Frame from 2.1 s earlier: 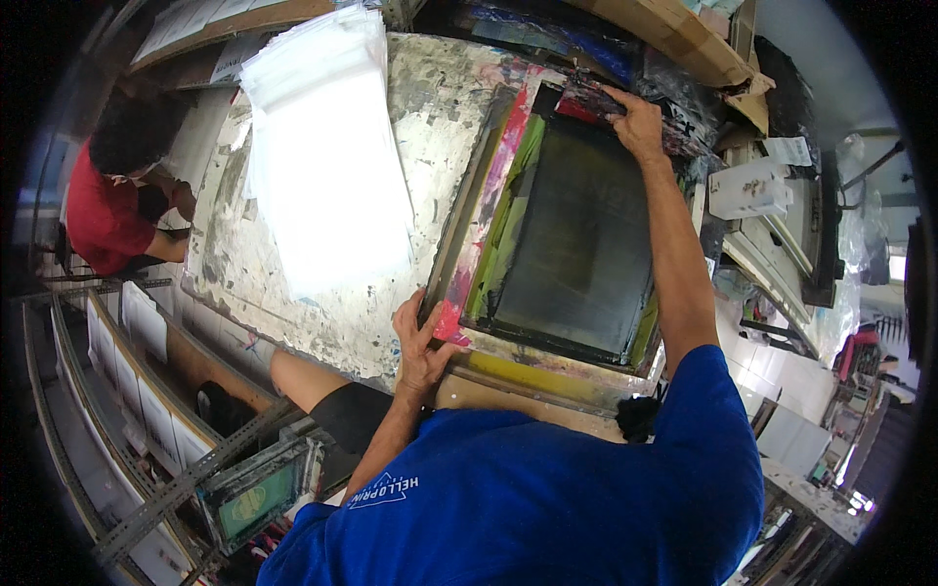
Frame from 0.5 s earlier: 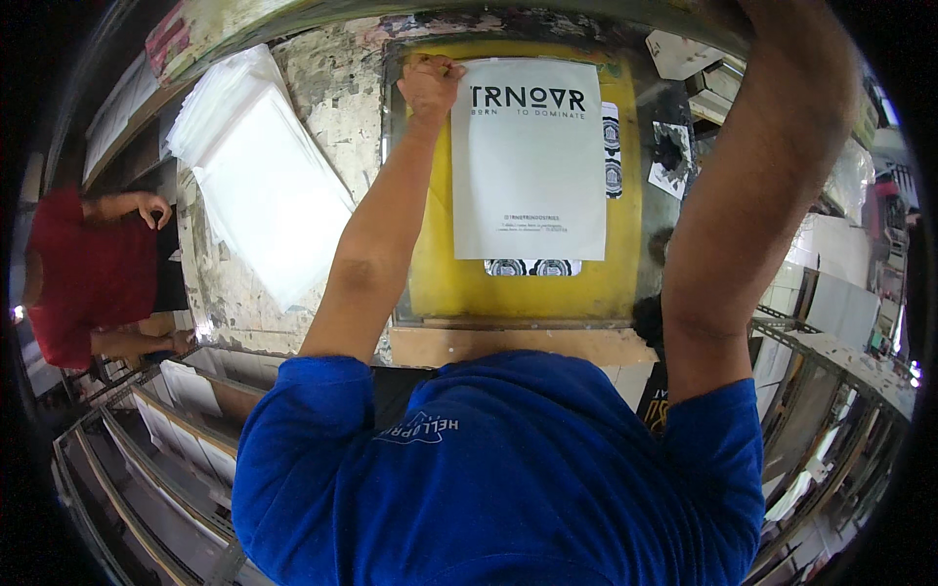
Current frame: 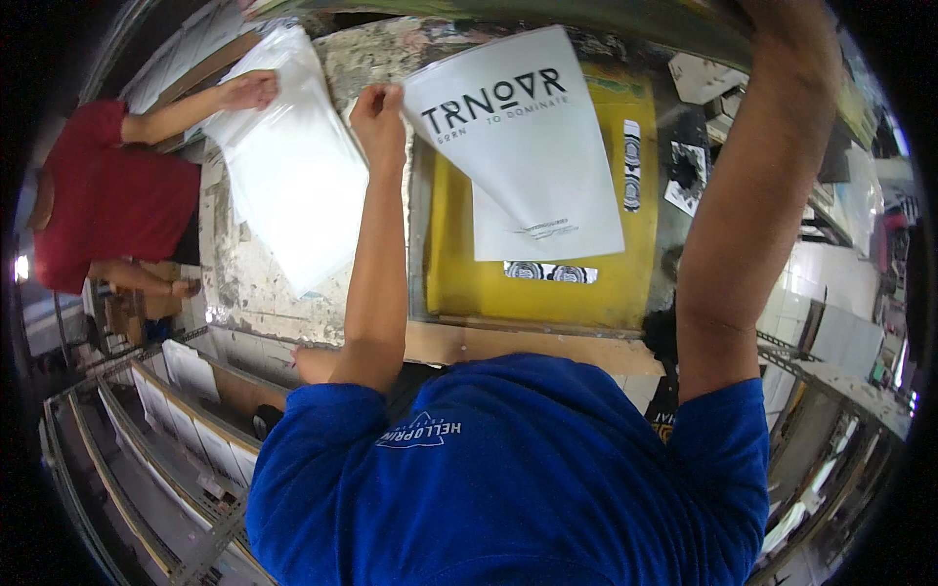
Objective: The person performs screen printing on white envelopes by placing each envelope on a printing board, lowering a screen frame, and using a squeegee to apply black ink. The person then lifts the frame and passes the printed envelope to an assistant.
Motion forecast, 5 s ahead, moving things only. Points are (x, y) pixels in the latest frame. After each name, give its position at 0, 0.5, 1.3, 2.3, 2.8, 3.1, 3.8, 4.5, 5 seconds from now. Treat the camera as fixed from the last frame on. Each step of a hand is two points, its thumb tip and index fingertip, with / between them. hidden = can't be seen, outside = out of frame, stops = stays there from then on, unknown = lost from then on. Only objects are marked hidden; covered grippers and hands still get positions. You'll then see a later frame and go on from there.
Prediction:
wooden screen printing frame: hidden outside outside outside outside (567, 4) (548, 142) (542, 154) (532, 158)
red ink-stained squeegee: hidden hidden hidden hidden hidden hidden (541, 204) (558, 148) (556, 39)
white envelope: (525, 146) (317, 213) (150, 330) (150, 330) (150, 330) (150, 330) hidden hidden hidden
white envelope: hidden hidden (302, 201) (454, 174) (552, 162) (551, 168) hidden hidden hidden
left hand: (391, 89)/(389, 91) (233, 254)/(232, 257) (374, 221)/(365, 215) (509, 210)/(501, 171) (588, 219)/(594, 178) (587, 229)/(594, 187) (454, 268)/(385, 206) (465, 293)/(431, 258) (465, 297)/(430, 261)

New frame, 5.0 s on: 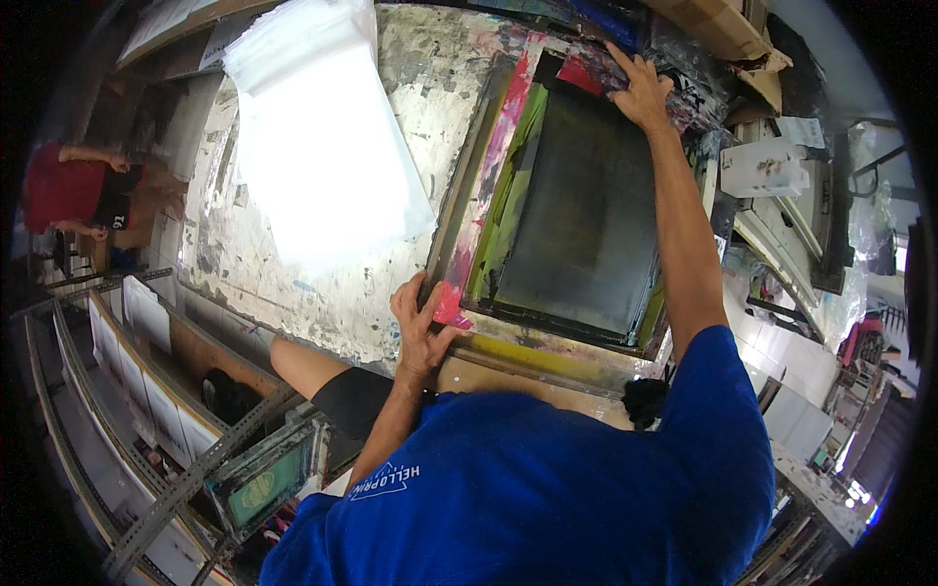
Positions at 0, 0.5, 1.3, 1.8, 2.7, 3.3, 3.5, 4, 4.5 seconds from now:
wooden screen printing frame: (575, 208) (593, 208) (673, 254) (683, 249) (594, 221) stops
white envelope: hidden hidden (579, 276) (543, 263) (234, 239) stops
small ink-soaked wad: hidden hidden hidden hidden hidden (703, 254) (629, 279) (606, 278) (614, 269)
left hand: (470, 327)/(443, 282) (462, 323)/(438, 287) (506, 278)/(499, 277) (439, 224)/(436, 221) (427, 303)/(422, 275) (443, 307)/(436, 288) (449, 308)/(442, 284) (449, 309)/(435, 271) (451, 309)/(436, 273)
right hand: (615, 92)/(608, 44) (630, 173)/(646, 101) (696, 339)/(730, 288) (701, 339)/(739, 283) (703, 311)/(728, 289) (702, 276)/(708, 261) (627, 293)/(632, 275) (595, 289)/(599, 277) (597, 280)/(601, 266)

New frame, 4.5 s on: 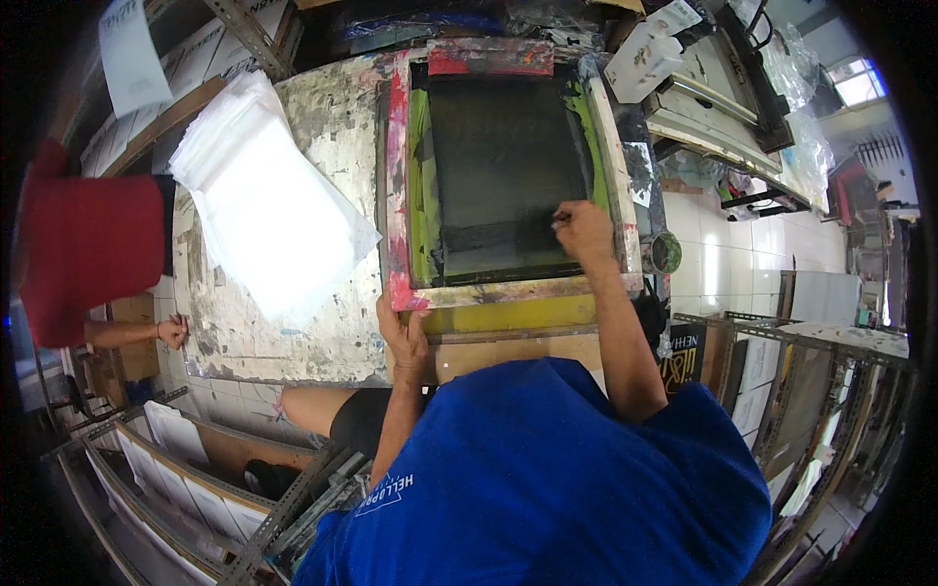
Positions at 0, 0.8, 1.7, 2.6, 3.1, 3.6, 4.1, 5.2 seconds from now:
wooden screen printing frame: (506, 176) (503, 173) (505, 176) (506, 175) (509, 182) (519, 168) (515, 169) (523, 164)
small ink-soaked wad: (558, 218) (468, 195) (460, 230) (459, 249) (641, 176) hidden hidden hidden
black cloth rag: (651, 315) (651, 315) (651, 315) (651, 315) (651, 315) (635, 303) hidden (647, 315)
left hand: (421, 308)/(395, 281) (425, 308)/(395, 281) (426, 307)/(395, 279) (422, 310)/(394, 281) (406, 304)/(387, 286) (392, 288)/(369, 268) (403, 299)/(369, 270) (380, 267)/(346, 241)
right hand: (542, 231)/(540, 218) (490, 205)/(482, 183) (476, 249)/(467, 235) (484, 256)/(476, 243) (662, 180)/(663, 171) (633, 286)/(639, 275) (510, 231)/(507, 223) (655, 314)/(669, 311)

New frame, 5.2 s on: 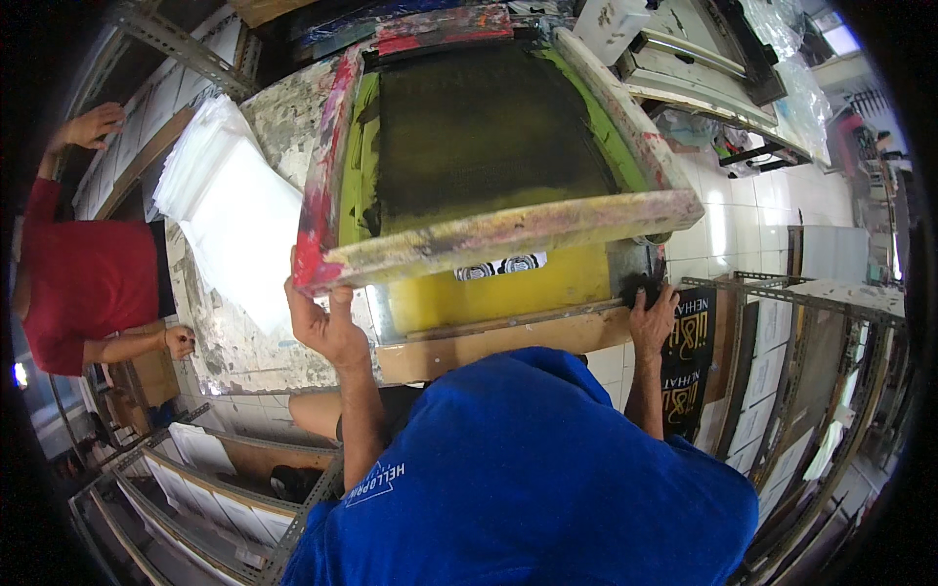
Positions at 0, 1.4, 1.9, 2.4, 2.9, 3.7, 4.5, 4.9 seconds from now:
wooden screen printing frame: (481, 149) (429, 63) (434, 76) (440, 80) (462, 152) (464, 159) (471, 153) (470, 152)
red ink-stained squeegee: (444, 28) (444, 28) (444, 28) (444, 28) (444, 28) (452, 41) (482, 233) (495, 242)
left hand: (347, 276)/(313, 253) (547, 228)/(547, 194) (535, 234)/(532, 195) (468, 235)/(442, 193) (410, 296)/(361, 271) (442, 311)/(388, 283) (437, 298)/(382, 270) (438, 299)/(386, 271)
right hand: (653, 288)/(667, 283) (605, 66)/outside (603, 80)/outside (604, 92)/(645, 14) (564, 239)/(582, 169) (447, 52)/(428, 34) (506, 234)/(469, 194) (503, 250)/(464, 209)

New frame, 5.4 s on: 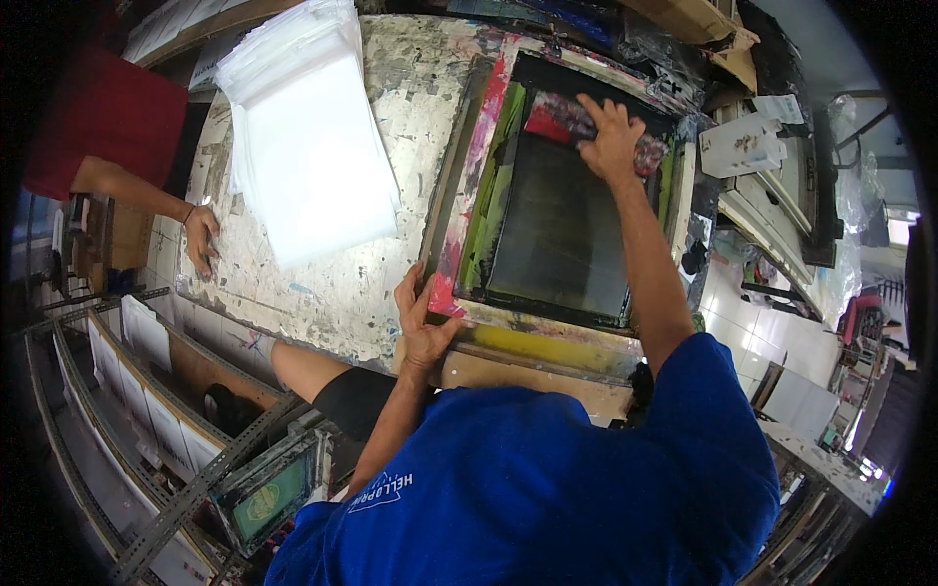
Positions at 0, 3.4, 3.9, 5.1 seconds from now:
wooden screen printing frame: (569, 198) hidden (683, 76) (709, 127)
white envelope: hidden hidden (388, 190) (573, 209)
left hand: (465, 317)/(440, 274) (385, 214)/(372, 198) (429, 234)/(416, 210) (586, 260)/(598, 216)

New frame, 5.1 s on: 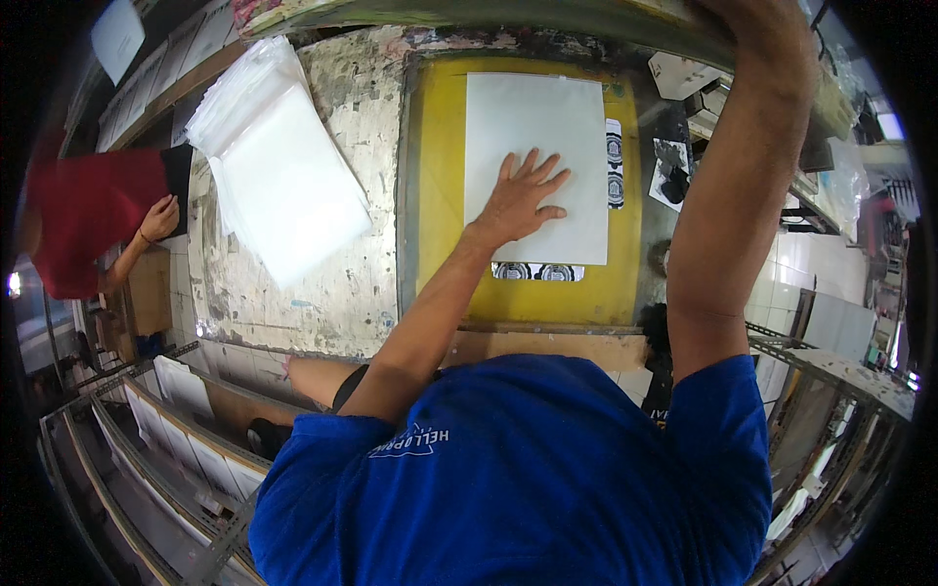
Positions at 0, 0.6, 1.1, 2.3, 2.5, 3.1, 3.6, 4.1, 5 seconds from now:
wooden screen printing frame: (550, 18) (567, 58) (547, 77) (531, 160) (527, 165) (530, 158) (533, 136) outside outside
red ink-stained squeegee: hidden hidden hidden (546, 115) (540, 66) (540, 92) (547, 219) hidden hidden
white envelope: (535, 167) (539, 170) (536, 181) hidden hidden hidden hidden (537, 170) (405, 156)
left hand: (563, 214)/(564, 169) (511, 230)/(502, 169) (503, 216)/(453, 146) (456, 296)/(421, 263) (456, 296)/(421, 264) (456, 298)/(419, 265) (414, 246)/(360, 220) (467, 77)/(457, 64) (291, 176)/(290, 177)
right hand: outside outside (580, 42)/outside (546, 127)/(522, 81) (540, 76)/(517, 34) (543, 98)/(517, 73) (563, 253)/(547, 177) outside outside

